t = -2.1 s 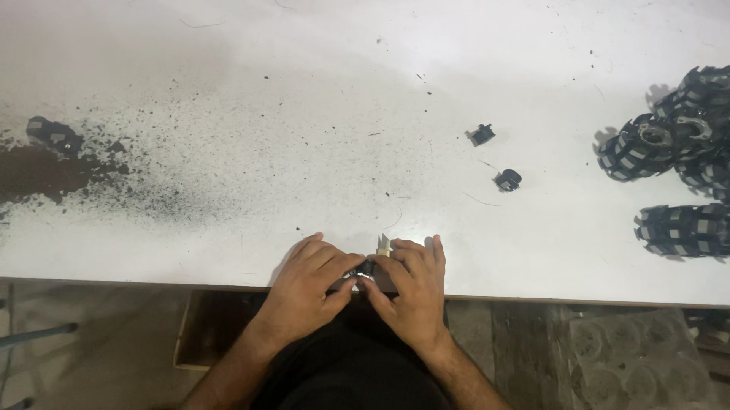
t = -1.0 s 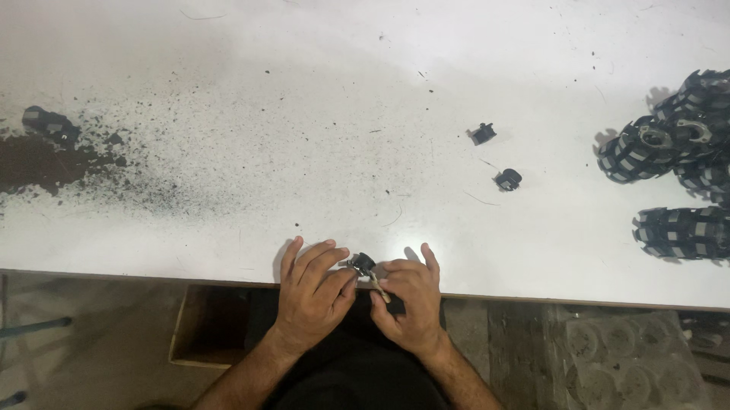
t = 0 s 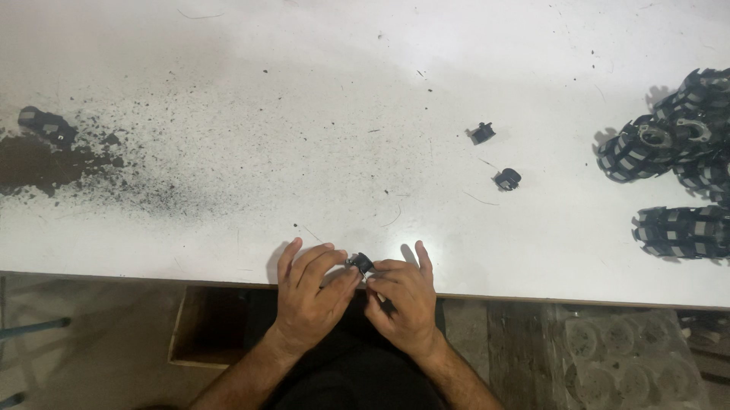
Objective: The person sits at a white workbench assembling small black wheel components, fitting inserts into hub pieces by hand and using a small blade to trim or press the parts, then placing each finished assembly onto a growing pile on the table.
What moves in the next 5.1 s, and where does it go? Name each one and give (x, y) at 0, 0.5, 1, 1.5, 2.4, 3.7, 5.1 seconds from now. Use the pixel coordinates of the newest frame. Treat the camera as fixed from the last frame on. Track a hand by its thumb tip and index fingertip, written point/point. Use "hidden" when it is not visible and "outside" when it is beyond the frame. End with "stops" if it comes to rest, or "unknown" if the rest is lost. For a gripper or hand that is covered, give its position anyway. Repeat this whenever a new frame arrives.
small blade with taped handle: (380, 296) (379, 298) (373, 299) (370, 298) (390, 242) (373, 249) (368, 293)
left hand: (359, 276)/(357, 271) (351, 275)/(347, 271) (349, 277)/(346, 273) (346, 277)/(346, 274) (330, 283)/(332, 254) (345, 266)/(342, 258) (345, 278)/(340, 274)
right hand: (370, 291)/(371, 286) (373, 293)/(375, 291) (366, 290)/(368, 288) (363, 289)/(365, 288) (373, 283)/(380, 253) (358, 286)/(366, 263) (359, 289)/(361, 283)

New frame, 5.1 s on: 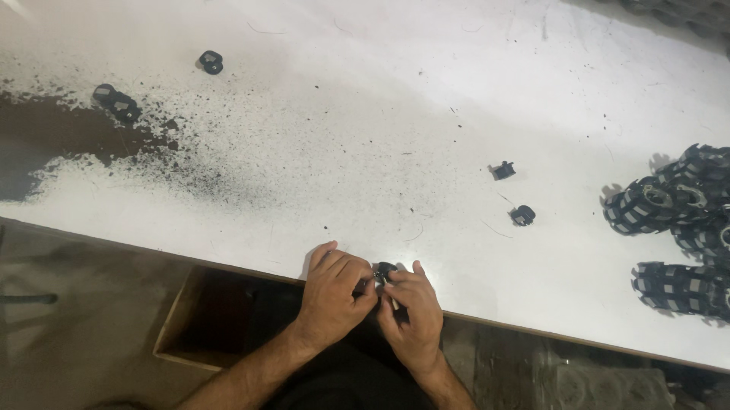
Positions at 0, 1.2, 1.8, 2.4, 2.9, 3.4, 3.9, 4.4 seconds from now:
small blade with taped handle: (391, 300) (477, 258) (471, 255) (470, 254) (470, 255) (412, 249) (413, 260) (406, 290)
small black hub piece: (384, 272) (502, 179) stops
small black hub piece: (105, 96) (105, 96) (105, 96) (105, 96) (347, 229) (380, 271) stops
small black hub piece: (210, 63) (210, 63) (331, 106) (359, 174) stops
left hand: (371, 283)/(367, 277) (143, 38)/(79, 19) (361, 133)/(358, 109) (324, 209)/(308, 192) (362, 245)/(357, 217) (379, 286)/(392, 264) (379, 287)/(384, 274) (380, 280)/(378, 269)
right hand: (382, 295)/(387, 288) (475, 264)/(484, 259) (469, 264)/(478, 257) (470, 262)/(479, 255) (469, 267)/(472, 258) (395, 289)/(406, 260) (393, 284)/(409, 271) (398, 294)/(409, 286)

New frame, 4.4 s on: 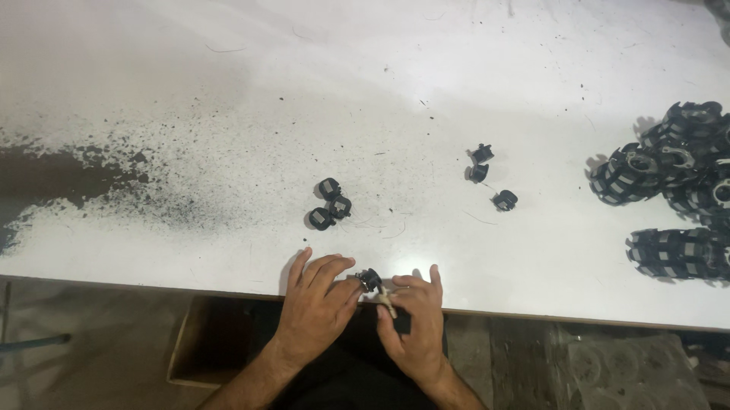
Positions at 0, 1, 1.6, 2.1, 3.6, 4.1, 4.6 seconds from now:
small blade with taped handle: (388, 302) (381, 304) (380, 309) (379, 310) (388, 265) stops
right hand: (381, 307)/(389, 298) (375, 304)/(378, 299) (374, 306)/(378, 305) (374, 307)/(376, 304) (371, 296)/(383, 277) (374, 300)/(384, 280) (373, 303)/(382, 282)

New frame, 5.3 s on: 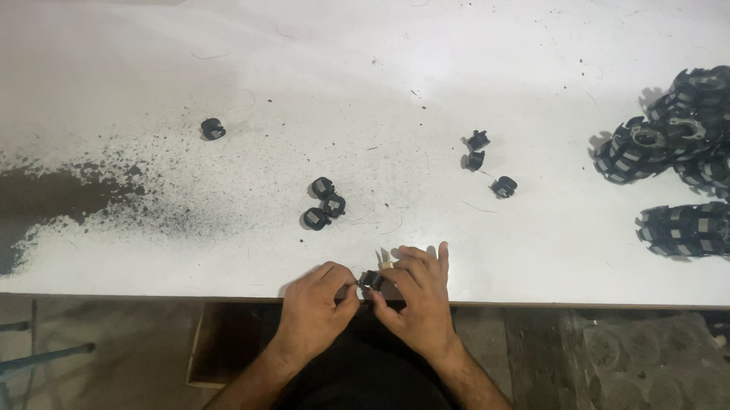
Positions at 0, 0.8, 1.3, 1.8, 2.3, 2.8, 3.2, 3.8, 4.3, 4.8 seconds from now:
small blade with taped handle: (386, 261) (384, 304) (385, 306) (468, 246) (438, 259) (381, 261) (379, 262) (408, 277) (380, 304) (380, 305)
small black hub piece: (371, 280) (376, 277) (377, 278) (432, 226) (489, 152) stops
small black hub piece: (315, 219) (315, 219) (315, 219) (315, 219) (339, 259) (364, 277) stops
left hand: (355, 288)/(348, 287) (356, 285)/(353, 283) (358, 284)/(353, 286) (311, 236)/(297, 220) (342, 261)/(349, 246) (342, 267)/(345, 236) (362, 290)/(365, 272) (355, 293)/(353, 281) (354, 293)/(353, 284) (360, 296)/(359, 288)
right hand: (375, 295)/(382, 274) (379, 303)/(380, 298) (379, 303)/(380, 297) (468, 254)/(475, 246) (443, 279)/(431, 268) (369, 293)/(378, 273) (368, 294)/(381, 278) (401, 289)/(405, 286) (373, 302)/(380, 295) (372, 303)/(377, 297)

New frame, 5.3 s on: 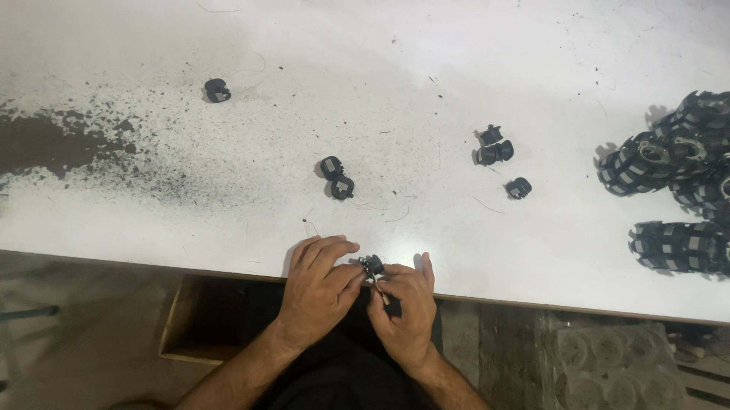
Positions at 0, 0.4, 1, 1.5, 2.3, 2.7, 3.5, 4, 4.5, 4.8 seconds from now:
small blade with taped handle: (382, 295) (381, 298) (382, 299) (414, 263) (391, 250) (392, 252) (393, 255) (384, 296) stops
left hand: (361, 276)/(358, 272) (358, 278)/(358, 269) (358, 277)/(359, 267) (361, 267)/(364, 237) (362, 265)/(362, 256) (353, 269)/(351, 261) (355, 269)/(352, 260) (359, 275)/(351, 276) stops
right hand: (375, 292)/(381, 286) (372, 295)/(378, 291) (372, 289)/(376, 287) (395, 294)/(403, 273) (369, 280)/(385, 261) (368, 280)/(386, 266) (371, 284)/(386, 267) (374, 294)/(384, 283) (376, 295)/(379, 285) (376, 293)/(375, 286)

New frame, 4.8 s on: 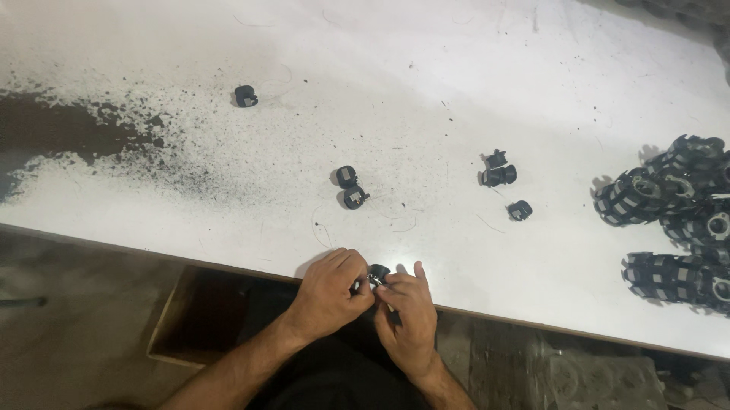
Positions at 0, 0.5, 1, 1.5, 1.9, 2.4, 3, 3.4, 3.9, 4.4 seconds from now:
small blade with taped handle: (389, 303) (447, 254) (392, 257) (400, 255) (393, 256) (402, 266) (382, 303) (382, 305) (378, 310) (376, 303)
small black hub piece: (379, 274) (516, 201) stops
small black hub piece: (355, 197) (360, 198) (367, 265) (384, 271) (382, 273) (377, 275) (376, 273) (376, 273) (373, 272) (370, 273)
left hand: (364, 280)/(358, 280) (345, 210)/(361, 185) (379, 277)/(360, 258) (366, 292)/(362, 255) (371, 284)/(379, 266) (363, 285)/(362, 276) (363, 284)/(361, 283) (366, 283)/(363, 278) (361, 286)/(361, 278) (357, 284)/(362, 278)
right hand: (380, 300)/(380, 292) (443, 266)/(446, 257) (385, 298)/(385, 264) (384, 276)/(395, 264) (373, 287)/(388, 264) (381, 294)/(392, 276) (374, 300)/(382, 294) (374, 301)/(382, 294) (370, 301)/(377, 299) (371, 300)/(372, 294)

